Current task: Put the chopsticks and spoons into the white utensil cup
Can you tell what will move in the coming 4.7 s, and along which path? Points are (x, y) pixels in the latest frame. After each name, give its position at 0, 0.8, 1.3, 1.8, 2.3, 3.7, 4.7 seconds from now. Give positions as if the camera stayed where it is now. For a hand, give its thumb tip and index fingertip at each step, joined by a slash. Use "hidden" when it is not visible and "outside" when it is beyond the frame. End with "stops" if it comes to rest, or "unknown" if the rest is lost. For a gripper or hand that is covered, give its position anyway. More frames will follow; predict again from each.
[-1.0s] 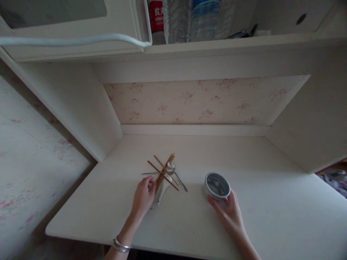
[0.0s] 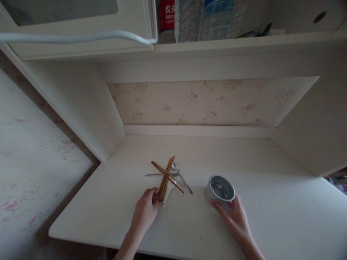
wooden chopstick: (168, 175) (168, 175) (168, 175) (156, 173) (164, 175) (224, 174) (213, 177)
long metal spoon: (160, 174) (162, 175) (146, 176) (142, 187) stops
left hand: (155, 197)/(159, 190) (157, 177)/(162, 175) (142, 181)/(145, 178) (164, 176)/(170, 178) (169, 173)/(171, 174) (218, 175)/(218, 174) (219, 213)/(209, 183)
right hand: (214, 200)/(222, 190) (212, 202)/(219, 190) (212, 202)/(219, 189) (212, 201)/(219, 190) (212, 201)/(219, 189) (210, 203)/(218, 188) (214, 207)/(216, 191)

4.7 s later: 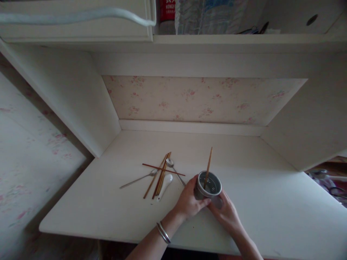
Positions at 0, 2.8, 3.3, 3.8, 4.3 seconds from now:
wooden chopstick: (164, 170) (197, 161) (233, 173) (212, 169) (210, 167)
right hand: (207, 199)/(209, 184) (194, 166)/(195, 163) (229, 176)/(233, 168) (212, 170)/(209, 170) (210, 170)/(206, 171)

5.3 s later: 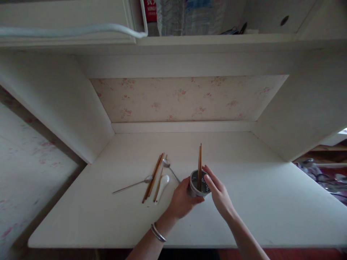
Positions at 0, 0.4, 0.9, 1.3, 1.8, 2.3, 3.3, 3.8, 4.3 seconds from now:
wooden chopstick: (152, 178) (152, 178) (152, 178) (152, 177) (152, 178) (151, 159) (196, 166) stops
left hand: (206, 201)/(199, 178) (203, 197)/(201, 180) (162, 177)/(163, 177) (155, 168)/(153, 171) (160, 171)/(156, 173) (153, 151)/(153, 154) (198, 166)/(199, 167) (199, 167)/(199, 168) (189, 178)/(193, 172)
right hand: (204, 177)/(203, 168) (193, 192)/(202, 177) stops

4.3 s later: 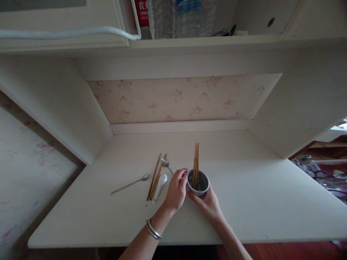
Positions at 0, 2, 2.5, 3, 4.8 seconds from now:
wooden chopstick: (154, 177) (155, 177) (153, 169) (204, 159) (198, 168)
right hand: (190, 192)/(197, 177) (152, 172)/(155, 173) (154, 165)/(155, 169) (199, 166)/(201, 160) (198, 193)/(204, 171)

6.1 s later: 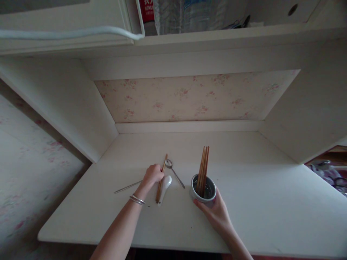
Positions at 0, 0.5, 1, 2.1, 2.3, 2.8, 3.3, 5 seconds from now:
wooden chopstick: (162, 177) (168, 162) (195, 168) (200, 169) (199, 169) (200, 169) (195, 171) hidden
wooden chopstick: (163, 180) (163, 180) (163, 180) (163, 180) (163, 180) (163, 180) (163, 180) (157, 169)
left hand: (164, 173)/(163, 176) (170, 160)/(170, 160) (198, 170)/(198, 171) (201, 176)/(200, 171) (201, 171)/(201, 172) (201, 173)/(201, 173) (193, 201)/(196, 180) (197, 200)/(199, 189)
right hand: (196, 200)/(205, 181) (195, 199)/(204, 180) (195, 199)/(205, 181) (196, 199)/(205, 181) (196, 199)/(205, 181) (196, 199)/(205, 181) (197, 200)/(202, 185) (156, 164)/(154, 159)

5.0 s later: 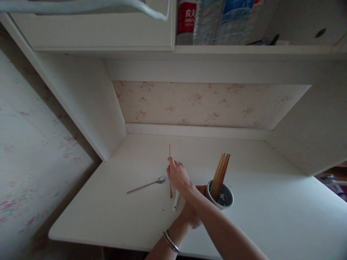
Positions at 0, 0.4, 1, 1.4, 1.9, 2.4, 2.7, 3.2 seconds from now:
white utensil cup: (219, 196) (209, 198) (218, 198) (218, 197) (219, 197) (214, 192) stops
wooden chopstick: (170, 171) (216, 171) (232, 179) (226, 179) (225, 179) (223, 175) stops
left hand: (216, 205)/(217, 194) (220, 210)/(215, 190) (222, 219)/(214, 191) (222, 218)/(213, 191) (225, 216)/(219, 192) (151, 180)/(151, 175) (147, 186)/(148, 184) (147, 182)/(150, 184)
right hand: (171, 166)/(168, 161) (214, 178)/(219, 165) (233, 175)/(231, 177) (227, 178)/(224, 182) (214, 203)/(226, 183) (207, 198)/(218, 183) stops

